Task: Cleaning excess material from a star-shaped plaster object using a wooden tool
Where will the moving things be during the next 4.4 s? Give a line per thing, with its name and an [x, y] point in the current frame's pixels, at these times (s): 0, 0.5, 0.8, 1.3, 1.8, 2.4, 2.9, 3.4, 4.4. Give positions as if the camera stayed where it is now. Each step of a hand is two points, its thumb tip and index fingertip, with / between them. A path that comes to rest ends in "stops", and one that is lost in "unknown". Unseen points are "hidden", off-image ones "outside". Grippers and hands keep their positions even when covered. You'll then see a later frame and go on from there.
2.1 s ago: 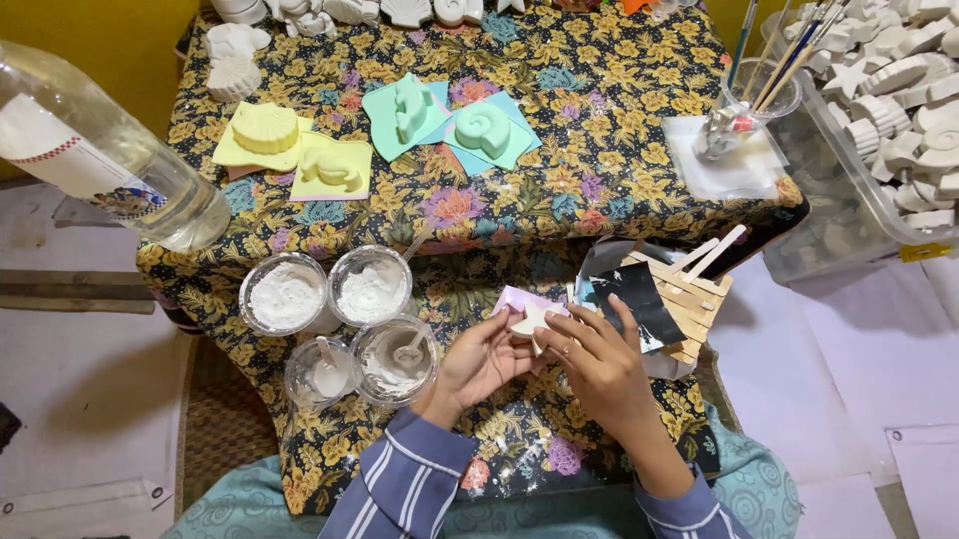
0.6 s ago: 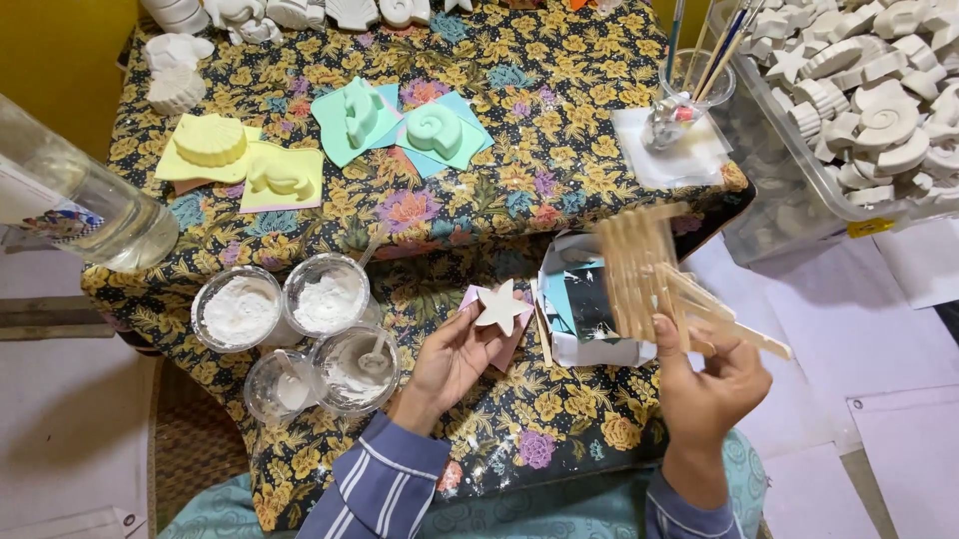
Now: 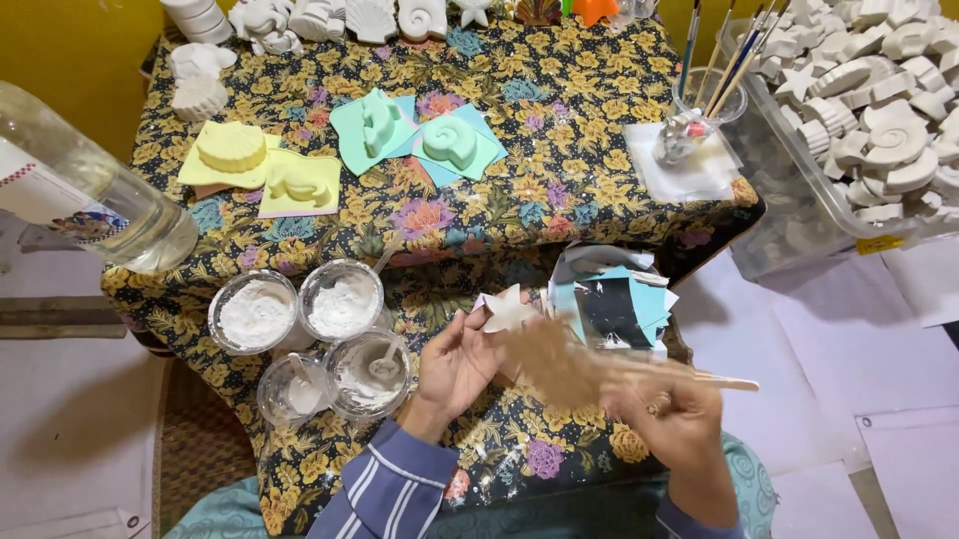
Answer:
woven popsicle-stick fan: [584, 367] [615, 317] [587, 400] [616, 352] [685, 285] [629, 308] [614, 322] [620, 431] [628, 310]
left hand: [462, 311]/[477, 321] [449, 305]/[509, 289] [444, 303]/[509, 291] [438, 306]/[513, 294] [438, 306]/[509, 294] [436, 306]/[503, 290] [437, 305]/[504, 290] [440, 308]/[505, 292] [449, 313]/[508, 298]
right hand: [608, 395]/[609, 395] [628, 354]/[662, 400] [626, 410]/[692, 423] [644, 391]/[641, 363] [686, 324]/[687, 342] [649, 345]/[658, 373] [637, 353]/[645, 371] [657, 432]/[662, 410] [665, 344]/[680, 383]

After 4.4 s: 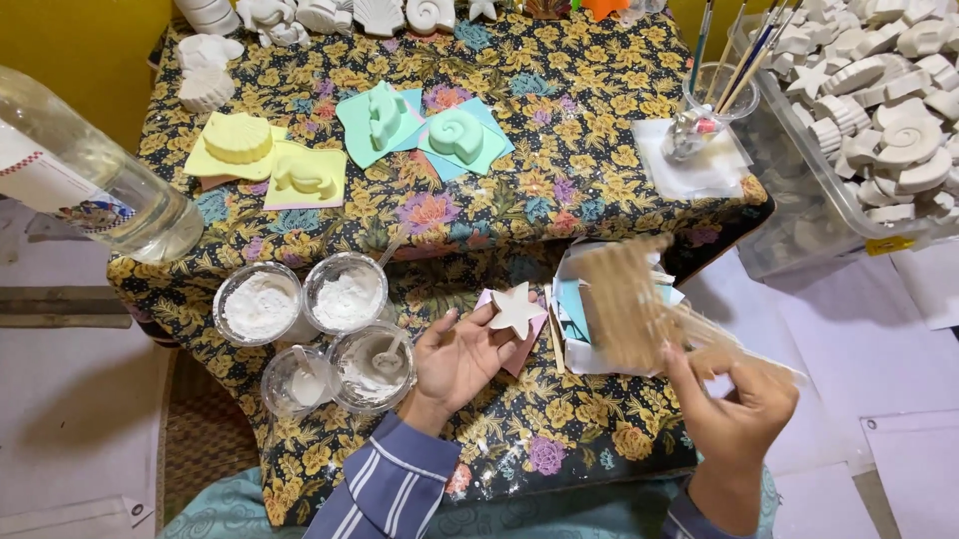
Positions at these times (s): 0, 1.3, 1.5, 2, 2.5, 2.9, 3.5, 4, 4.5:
woven popsicle-stick fan: [635, 308] [605, 432] [614, 316] [637, 301] [607, 373] [608, 348] [598, 391] [613, 318] [628, 432]
right hand: [673, 342]/[688, 382] [649, 436]/[659, 435] [639, 366]/[669, 397] [658, 345]/[677, 387] [660, 389]/[682, 416] [651, 377]/[677, 394] [653, 396]/[689, 414] [648, 351]/[661, 364] [669, 405]/[676, 418]

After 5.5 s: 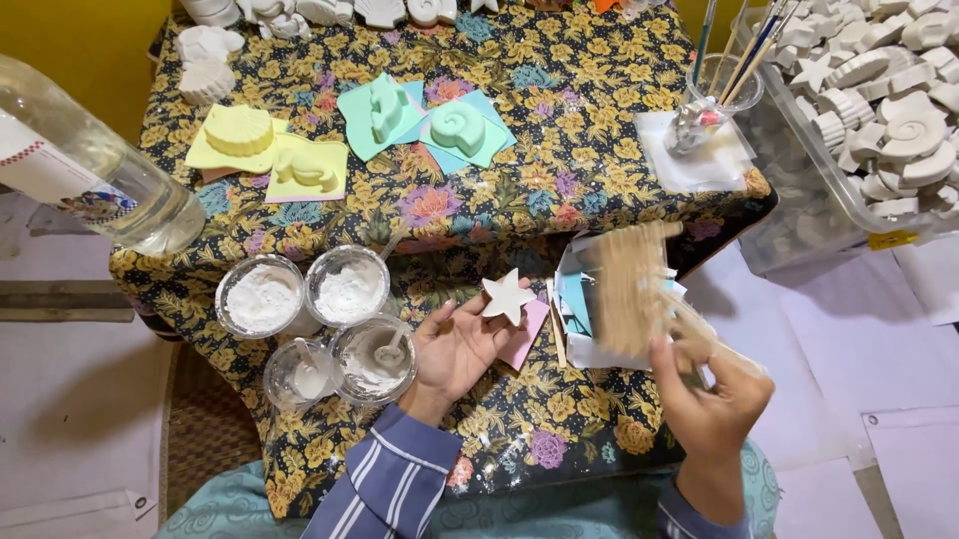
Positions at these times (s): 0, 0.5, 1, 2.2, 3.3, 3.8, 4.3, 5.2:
white plaster star: [506, 296] [507, 297] [508, 295] [508, 296] [507, 297] [516, 303] [518, 308] [570, 301]
woven popsicle-stick fan: [641, 295] [609, 318] [630, 424] [616, 367] [635, 278] [602, 303] [608, 298] [608, 298]
left hand: [451, 301]/[506, 280] [453, 302]/[506, 281] [451, 296]/[509, 279] [450, 300]/[504, 280] [444, 301]/[507, 279] [460, 305]/[515, 285] [467, 317]/[523, 287] [488, 371]/[534, 318]
right hand: [662, 331]/[684, 392] [652, 350]/[692, 392] [684, 408]/[675, 389] [643, 376]/[645, 372] [679, 303]/[680, 331] [629, 307]/[680, 294] [513, 347]/[516, 303] [593, 306]/[579, 286]

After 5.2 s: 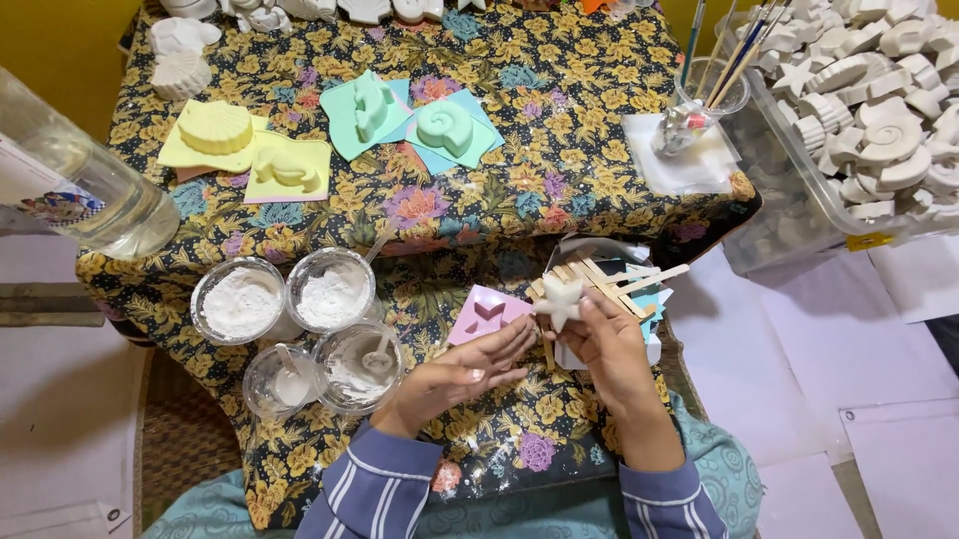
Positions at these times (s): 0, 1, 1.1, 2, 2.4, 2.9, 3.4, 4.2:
white plaster star: [559, 301] [527, 318] [523, 317] [514, 320] [515, 321] [502, 309] stops
woven popsicle-stick fan: [599, 295] [599, 295] [599, 295] [593, 302] [581, 301] [578, 292] [611, 300] [589, 324]
left hand: [478, 375]/[524, 319] [521, 334]/[521, 317] [520, 331]/[518, 314] [502, 323]/[511, 319] [512, 328]/[509, 316] [504, 324]/[497, 304] [505, 329]/[498, 322] [509, 332]/[503, 316]
right hand: [582, 306]/[568, 287] [529, 341]/[535, 305] [528, 344]/[539, 292] [680, 279]/[684, 269] [612, 302]/[628, 267] [614, 311]/[632, 279] [645, 342]/[662, 348] [631, 365]/[660, 390]

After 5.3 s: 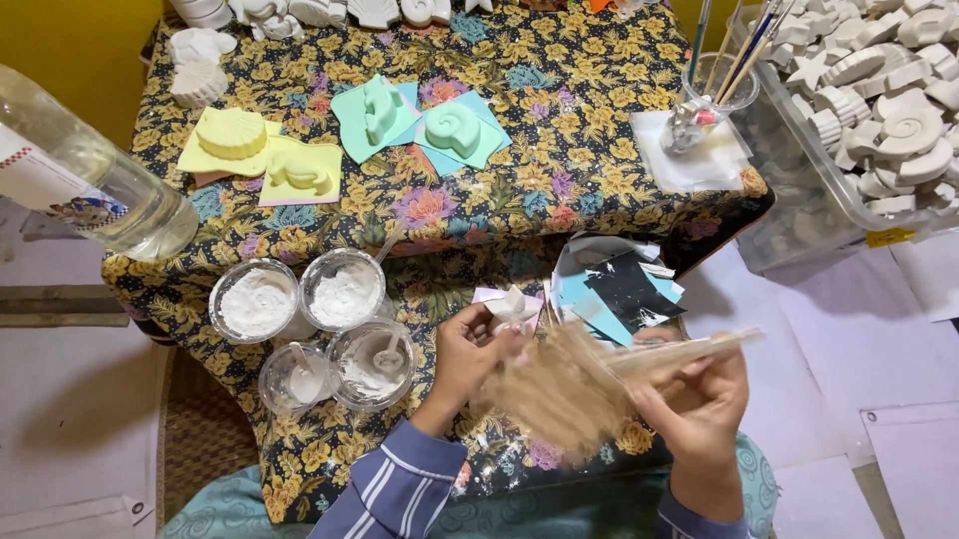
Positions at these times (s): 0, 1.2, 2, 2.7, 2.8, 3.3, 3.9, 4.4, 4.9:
woven popsicle-stick fan: [577, 388] [566, 404] [590, 394] [583, 385] [603, 319] [603, 340] [584, 384] [599, 328] [617, 322]
left hand: [512, 329]/[503, 330] [510, 327]/[505, 323] [496, 345]/[510, 307] [519, 343]/[512, 310] [501, 344]/[514, 308] [505, 345]/[514, 311] [521, 345]/[515, 311] [503, 344]/[513, 310] [514, 331]/[506, 306]
right hand: [637, 388]/[688, 375] [635, 405]/[694, 420] [649, 403]/[704, 435] [645, 396]/[697, 430] [642, 354]/[677, 416] [643, 376]/[679, 442] [630, 393]/[687, 445] [638, 365]/[671, 427] [656, 359]/[672, 414]

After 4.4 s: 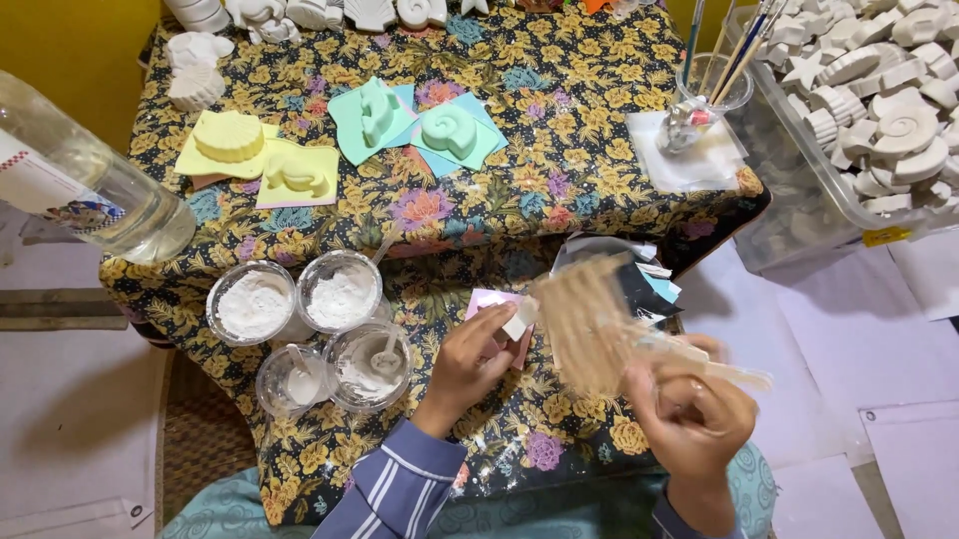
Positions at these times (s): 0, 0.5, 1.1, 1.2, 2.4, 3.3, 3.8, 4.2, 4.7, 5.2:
white plaster star: [518, 316] [510, 308] [501, 303] [501, 302] [498, 303] [526, 324] [545, 346] [551, 329] [520, 324] [479, 300]
woven popsicle-stick fan: [596, 326] [615, 320] [579, 405] [605, 313] [584, 334] [612, 284] stops
left hand: [501, 344]/[512, 309] [512, 330]/[504, 306] [465, 303]/[492, 303] [460, 301]/[489, 302] [490, 313]/[496, 304] [522, 341]/[527, 330] [529, 347]/[551, 354] [503, 321]/[518, 304] [513, 332]/[509, 318] [467, 303]/[472, 292]
right hand: [636, 363]/[668, 424] [653, 357]/[669, 412] [643, 394]/[697, 417] [643, 349]/[671, 405] [632, 361]/[671, 411] [623, 306]/[635, 309] [560, 349]/[566, 303] [562, 332]/[578, 308] [539, 341]/[551, 308] [554, 362]/[569, 350]

